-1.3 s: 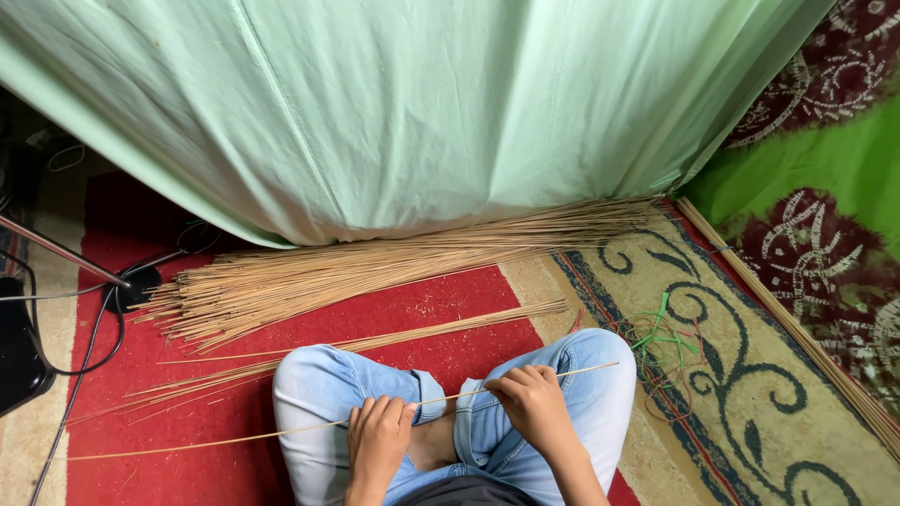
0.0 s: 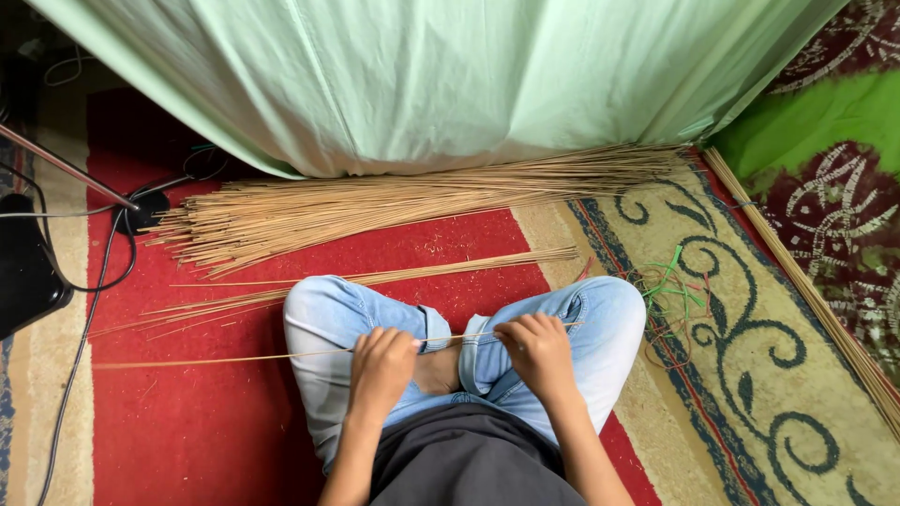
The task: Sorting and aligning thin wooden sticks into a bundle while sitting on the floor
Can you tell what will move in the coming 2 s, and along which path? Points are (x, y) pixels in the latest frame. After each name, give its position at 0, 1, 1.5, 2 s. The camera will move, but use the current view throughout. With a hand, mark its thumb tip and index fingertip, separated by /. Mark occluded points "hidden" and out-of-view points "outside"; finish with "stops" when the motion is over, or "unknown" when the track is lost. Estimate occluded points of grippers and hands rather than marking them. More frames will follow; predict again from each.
thin wooden stick: (337, 350) (370, 342) (326, 359) (335, 350)
left hand: (420, 342)/(408, 351) (386, 343)/(379, 351) (427, 352)/(422, 356) (427, 351)/(424, 354)
right hand: (496, 332)/(498, 333) (538, 325)/(535, 321) (492, 339)/(492, 338) (478, 351)/(478, 345)

